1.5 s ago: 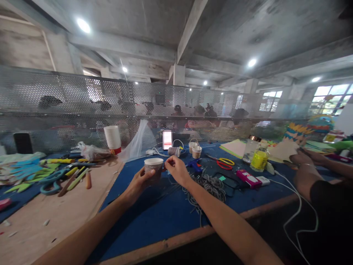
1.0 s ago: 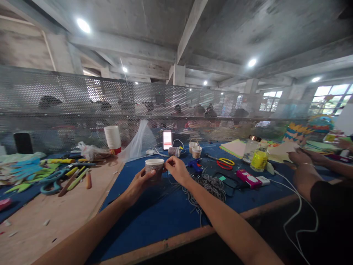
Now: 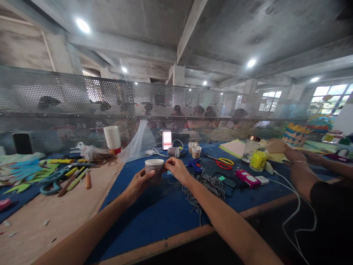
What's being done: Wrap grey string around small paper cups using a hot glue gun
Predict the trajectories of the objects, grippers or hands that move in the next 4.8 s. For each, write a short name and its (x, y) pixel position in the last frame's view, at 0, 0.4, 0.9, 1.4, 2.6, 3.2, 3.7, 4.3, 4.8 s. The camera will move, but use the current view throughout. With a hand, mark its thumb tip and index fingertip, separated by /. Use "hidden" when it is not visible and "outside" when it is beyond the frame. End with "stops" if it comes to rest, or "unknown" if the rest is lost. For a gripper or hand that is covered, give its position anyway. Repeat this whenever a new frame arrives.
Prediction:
right hand: (164, 165)/(165, 165) (163, 164)/(165, 166) (163, 164)/(165, 165) (162, 163)/(164, 163) (155, 174)/(159, 164) (157, 173)/(159, 164) (159, 171)/(159, 172) (163, 166)/(163, 167) (165, 164)/(165, 165)

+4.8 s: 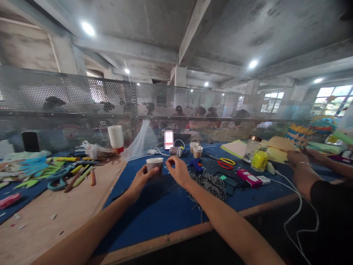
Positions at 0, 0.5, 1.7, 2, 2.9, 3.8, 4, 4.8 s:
blue hot glue gun: (197, 166) (197, 166) (195, 158) (194, 147) (169, 166) (169, 169) stops
right hand: (167, 162)/(167, 164) (166, 164)/(166, 165) (195, 160)/(199, 157) (192, 149)/(191, 151) (165, 171)/(168, 172) (165, 174)/(170, 174) stops

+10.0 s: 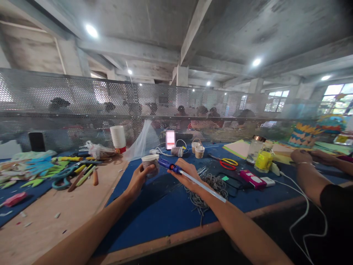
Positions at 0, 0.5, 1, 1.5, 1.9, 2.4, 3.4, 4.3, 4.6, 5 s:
blue hot glue gun: (172, 167) (173, 167) (173, 167) (173, 167) (173, 167) (174, 167) (190, 151) (189, 156) (185, 161) (183, 166)
right hand: (169, 171)/(175, 172) (169, 170)/(175, 171) (169, 170)/(175, 172) (169, 170)/(175, 172) (169, 170)/(175, 171) (170, 169)/(176, 171) (189, 157)/(192, 153) (191, 163)/(194, 159) (186, 167)/(189, 163) (184, 171)/(187, 167)

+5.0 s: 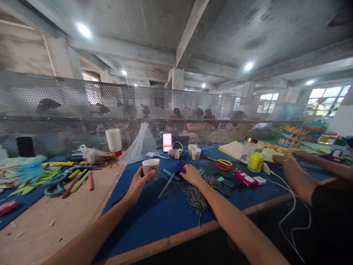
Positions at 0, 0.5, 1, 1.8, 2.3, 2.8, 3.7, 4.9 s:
blue hot glue gun: (180, 169) (179, 170) (186, 173) stops
right hand: (181, 173)/(184, 169) (180, 169)/(182, 165) (153, 173)/(158, 169) (161, 165)/(164, 167) stops

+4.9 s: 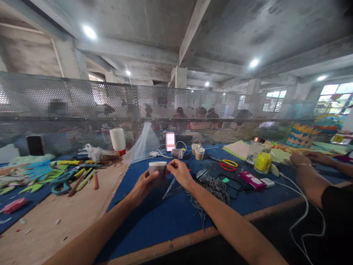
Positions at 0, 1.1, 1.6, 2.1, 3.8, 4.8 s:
left hand: (159, 172)/(163, 168) (160, 172)/(163, 168) (160, 172)/(160, 169) (164, 174)/(158, 169) (161, 172)/(161, 167) (158, 170)/(154, 166)
right hand: (166, 165)/(168, 168) (166, 165)/(168, 168) (167, 166)/(169, 168) (164, 169)/(166, 170) (165, 168)/(165, 170) (173, 158)/(171, 164)

